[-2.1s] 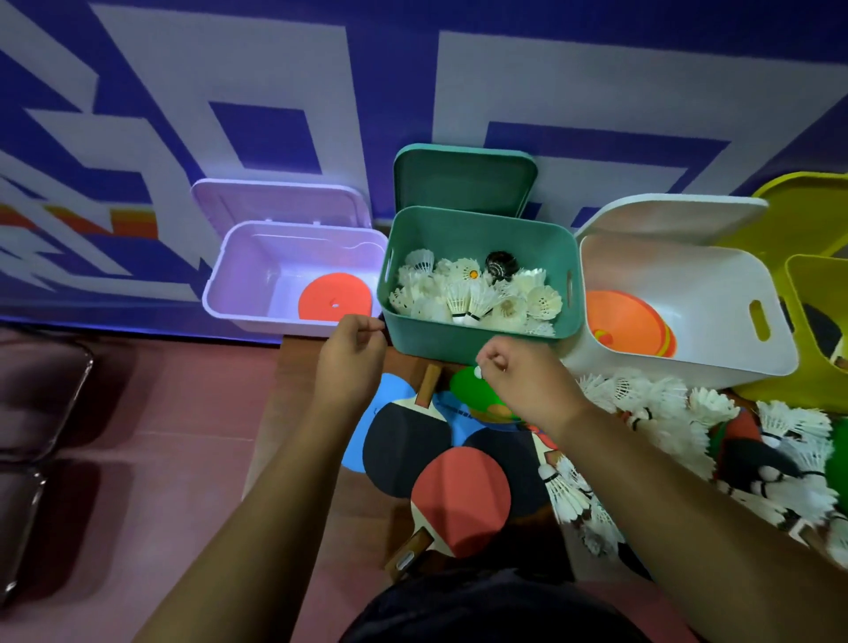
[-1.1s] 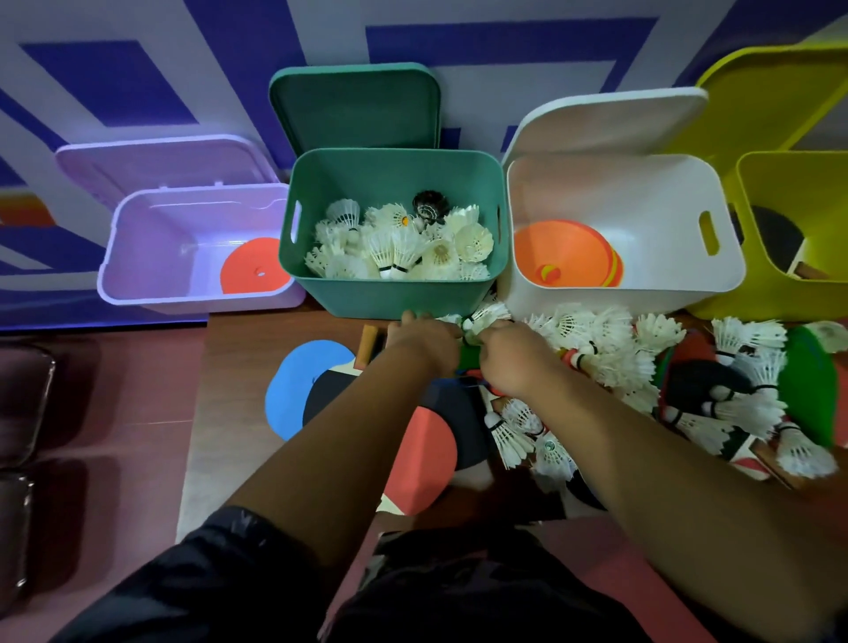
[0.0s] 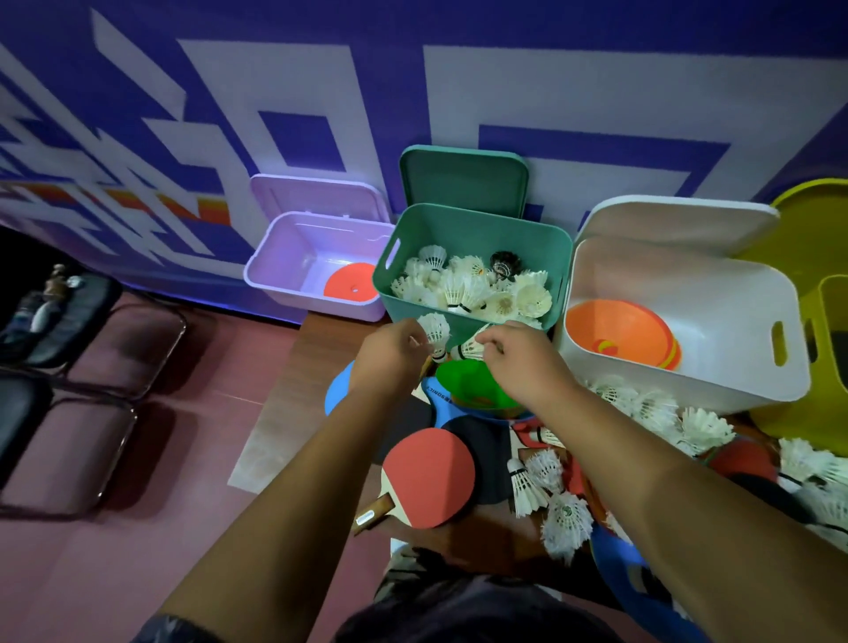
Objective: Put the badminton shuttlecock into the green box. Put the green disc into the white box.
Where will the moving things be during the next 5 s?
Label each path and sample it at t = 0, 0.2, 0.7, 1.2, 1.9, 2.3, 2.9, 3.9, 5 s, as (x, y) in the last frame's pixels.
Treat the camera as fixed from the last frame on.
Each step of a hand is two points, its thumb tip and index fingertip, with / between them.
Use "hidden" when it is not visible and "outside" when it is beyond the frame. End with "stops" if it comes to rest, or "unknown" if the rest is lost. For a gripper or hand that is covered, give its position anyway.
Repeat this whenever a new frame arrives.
white shuttlecock: (435, 333) (427, 316) (422, 256) (419, 271) (419, 271) hidden hidden hidden hidden
white shuttlecock: (473, 346) (474, 328) (508, 272) (531, 292) (531, 292) hidden hidden hidden hidden
green-topped disc stack: (477, 384) (477, 384) (477, 384) (477, 384) (477, 384) (492, 384) (496, 395) (533, 346) (635, 324)
left hand: (428, 347)/(419, 350) (417, 320)/(411, 326) (410, 261)/(408, 266) (398, 262)/(405, 256) (431, 323)/(442, 319) (485, 418)/(481, 393) (470, 410)/(480, 414) (499, 351)/(485, 314) (549, 344)/(558, 338)
right hand: (492, 342)/(478, 339) (497, 318)/(480, 310) (517, 274)/(510, 260) (505, 311)/(498, 304) (536, 332)/(519, 330) (597, 406)/(579, 403) (580, 436)/(565, 438) (617, 362)/(609, 355) (708, 351)/(701, 343)

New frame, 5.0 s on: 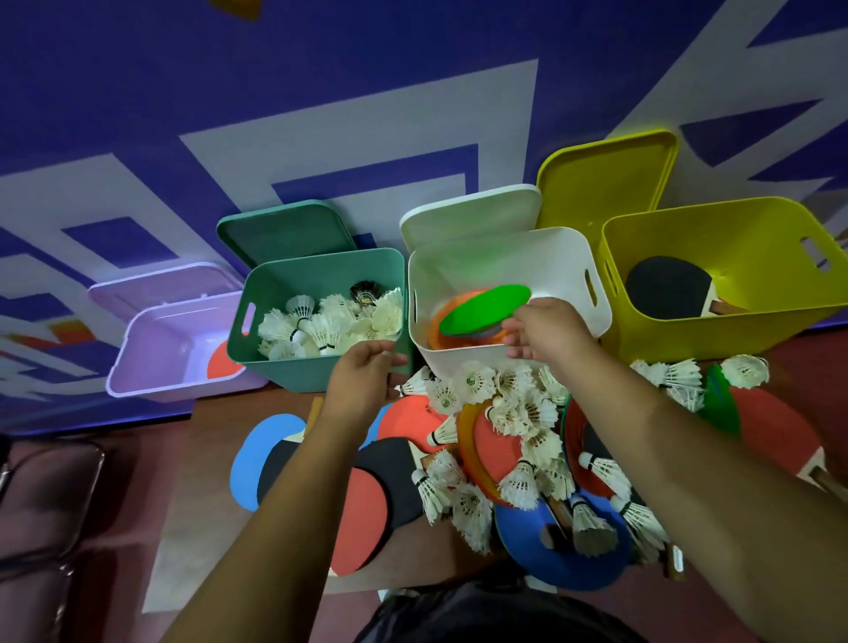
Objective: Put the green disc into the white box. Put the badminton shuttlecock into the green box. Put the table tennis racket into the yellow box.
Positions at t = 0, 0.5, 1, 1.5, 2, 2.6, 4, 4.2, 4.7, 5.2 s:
green-topped disc stack: (485, 309) (468, 318) stops
white shuttlecock: (445, 395) (445, 395) (422, 402) (364, 419) (328, 397) (287, 346) hidden hidden hidden hidden
white shuttlecock: (474, 382) (474, 382) (474, 382) (461, 380) (457, 376) hidden (352, 305) stops
left hand: (382, 361)/(392, 351) (423, 410)/(434, 397) (408, 432)/(399, 436) (345, 419)/(349, 431) (311, 386)/(310, 410) (270, 341)/(271, 363) (275, 384)/(288, 381) (294, 426)/(301, 438) (294, 522)/(300, 521) (301, 506)/(305, 515)
right hand: (519, 318)/(519, 312) (497, 355)/(482, 357) (473, 421)/(461, 424) (459, 420)/(451, 411) (455, 410)/(451, 416) (398, 397)/(397, 403) (348, 385)/(331, 393) (359, 423)/(343, 433) (355, 500)/(372, 478) (349, 508)/(361, 482)

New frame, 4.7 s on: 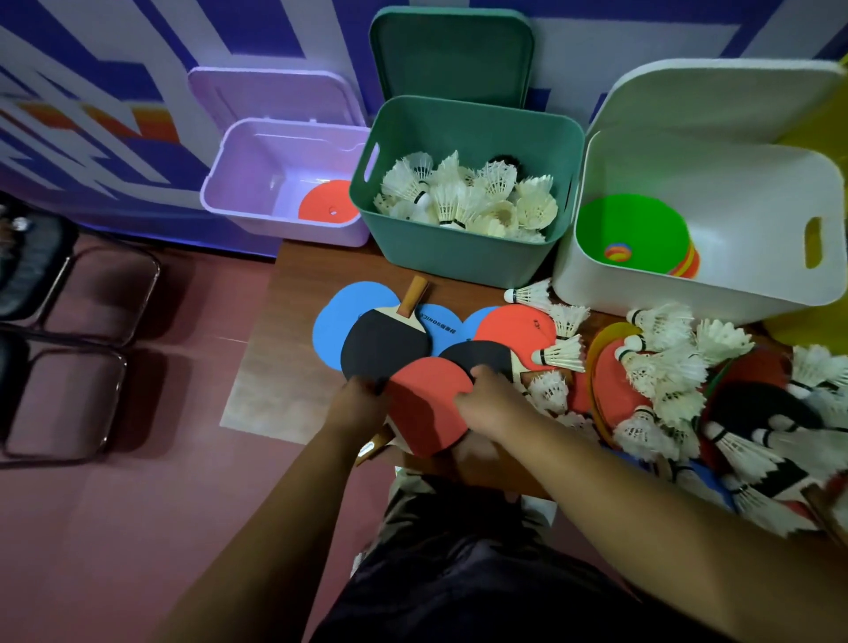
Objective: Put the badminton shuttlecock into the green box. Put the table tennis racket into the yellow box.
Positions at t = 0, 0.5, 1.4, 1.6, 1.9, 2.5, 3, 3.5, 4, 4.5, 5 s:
red table tennis racket: (427, 404) (424, 410) (441, 347) (437, 343) (438, 337) (521, 290) outside outside outside outside outside
black table tennis racket: (386, 345) (386, 345) (384, 348) (384, 348) (386, 351) (454, 305) (766, 293) outside outside outside outside
left hand: (386, 395)/(387, 394) (397, 382)/(395, 390) (367, 346)/(344, 334) (371, 337)/(347, 335) (380, 325)/(374, 328) (491, 243)/(463, 252) (841, 220)/(776, 234) outside outside outside outside
right hand: (458, 394)/(471, 377) (451, 400)/(460, 377) (454, 363)/(464, 350) (451, 359)/(463, 347) (463, 341)/(465, 334) (544, 273)/(571, 292) outside outside outside outside outside

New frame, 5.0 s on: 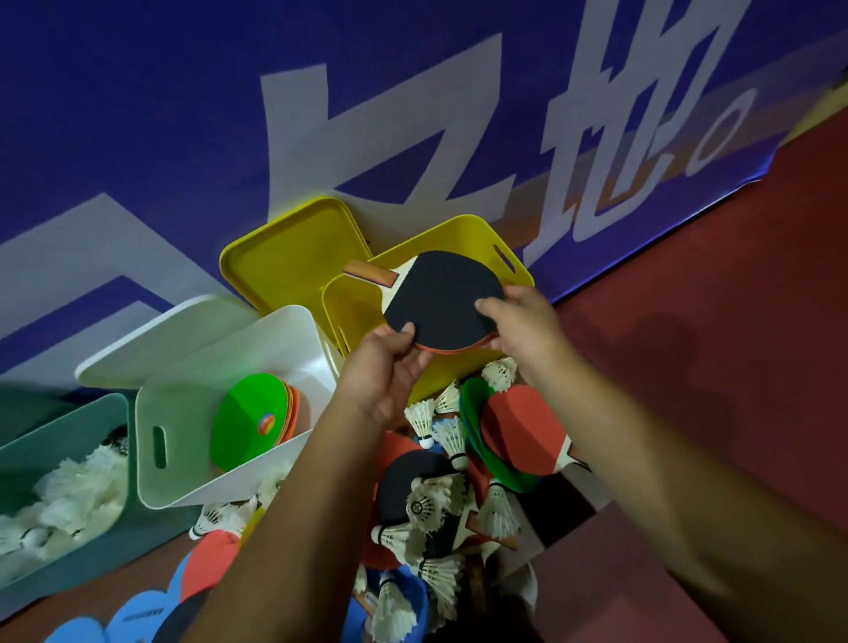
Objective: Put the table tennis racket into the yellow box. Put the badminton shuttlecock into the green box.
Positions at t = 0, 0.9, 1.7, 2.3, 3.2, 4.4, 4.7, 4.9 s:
white shuttlecock: (400, 541) (400, 541) (400, 541) (410, 543) (331, 517) hidden hidden hidden
white shuttlecock: (428, 505) (428, 505) (428, 505) (423, 511) (359, 474) hidden hidden hidden
left hand: (416, 335)/(418, 316) (367, 373)/(361, 358) (403, 447)/(403, 444) (384, 543)/(383, 523) (304, 543)/(310, 531) outside outside (35, 631)/(51, 625)
right hand: (479, 303)/(480, 297) (458, 281)/(467, 291) (461, 385)/(442, 386) (433, 495)/(420, 491) (376, 462)/(376, 455) (47, 519)/(45, 521) (57, 557)/(52, 565) (97, 582)/(89, 591)

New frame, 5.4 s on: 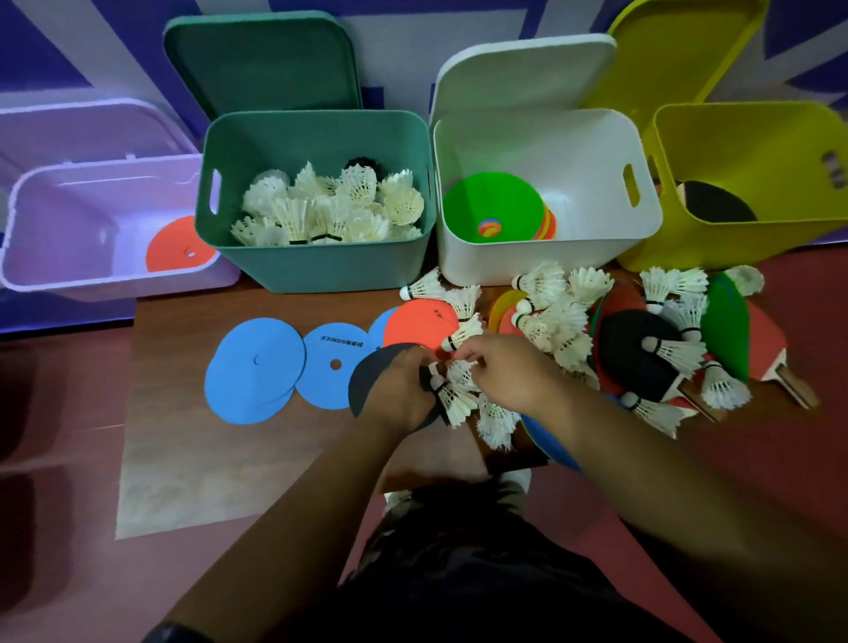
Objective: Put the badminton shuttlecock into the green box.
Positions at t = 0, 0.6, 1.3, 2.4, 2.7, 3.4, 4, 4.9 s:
white shuttlecock: (453, 402) (459, 411) (352, 320) (229, 212) stops
white shuttlecock: (462, 374) (472, 377) (426, 309) (372, 162) stops
white shuttlecock: (497, 418) (497, 418) (497, 418) (497, 418) (497, 418) (473, 413) (464, 401) (372, 355)
white shuttlecock: (497, 429) (497, 429) (497, 429) (497, 429) (497, 429) hidden hidden (427, 360)
left hand: (426, 391)/(436, 362) (437, 420)/(445, 396) (342, 350)/(333, 354) (292, 290)/(291, 274) (399, 342)/(404, 333) (452, 396)/(451, 404) (439, 395)/(439, 394) (348, 367)/(356, 374)
right hand: (475, 365)/(456, 357) (503, 393)/(485, 388) (451, 301)/(437, 295) (444, 252)/(440, 234) (471, 337)/(461, 334) (512, 435)/(496, 413) (518, 442)/(501, 426) (450, 341)/(439, 341)

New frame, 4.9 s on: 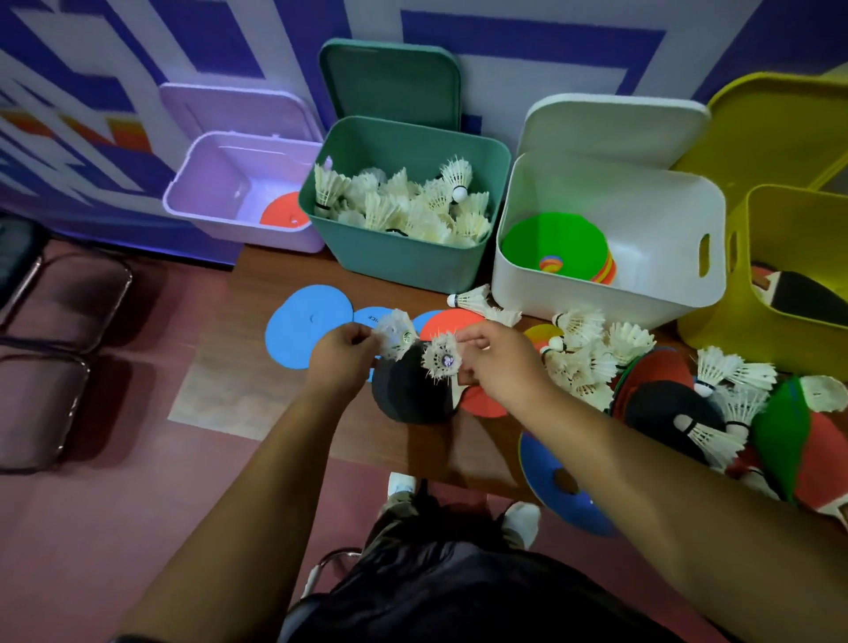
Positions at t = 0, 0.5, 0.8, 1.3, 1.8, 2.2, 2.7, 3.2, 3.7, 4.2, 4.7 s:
white shuttlecock: (395, 334) (374, 168) hidden hidden hidden hidden hidden hidden hidden hidden hidden
white shuttlecock: (441, 355) (423, 187) hidden hidden hidden hidden hidden hidden hidden hidden hidden
white shuttlecock: (491, 352) (491, 352) (491, 352) (491, 352) (491, 352) (486, 340) (478, 324) (451, 316) (447, 314) (443, 293) (353, 143)
white shuttlecock: hidden hidden hidden hidden (572, 367) (572, 367) (575, 369) (593, 332) (538, 319) (478, 238) (438, 187)
left hand: (374, 339)/(379, 348) (337, 159)/(346, 182) (357, 206)/(366, 218) (416, 279)/(424, 288) (506, 362)/(512, 334) (513, 353)/(506, 339) (479, 344)/(468, 347) (449, 347)/(446, 337) (457, 326)/(434, 312) (433, 291)/(423, 292) (323, 131)/(327, 106)
right hand: (466, 344)/(456, 341) (468, 187)/(472, 179) (472, 241)/(466, 238) (522, 307)/(514, 303) (605, 385)/(596, 374) (584, 380)/(593, 351) (607, 360)/(597, 358) (625, 341)/(610, 333) (568, 326)/(552, 319) (509, 246)/(489, 237) (458, 202)/(441, 197)

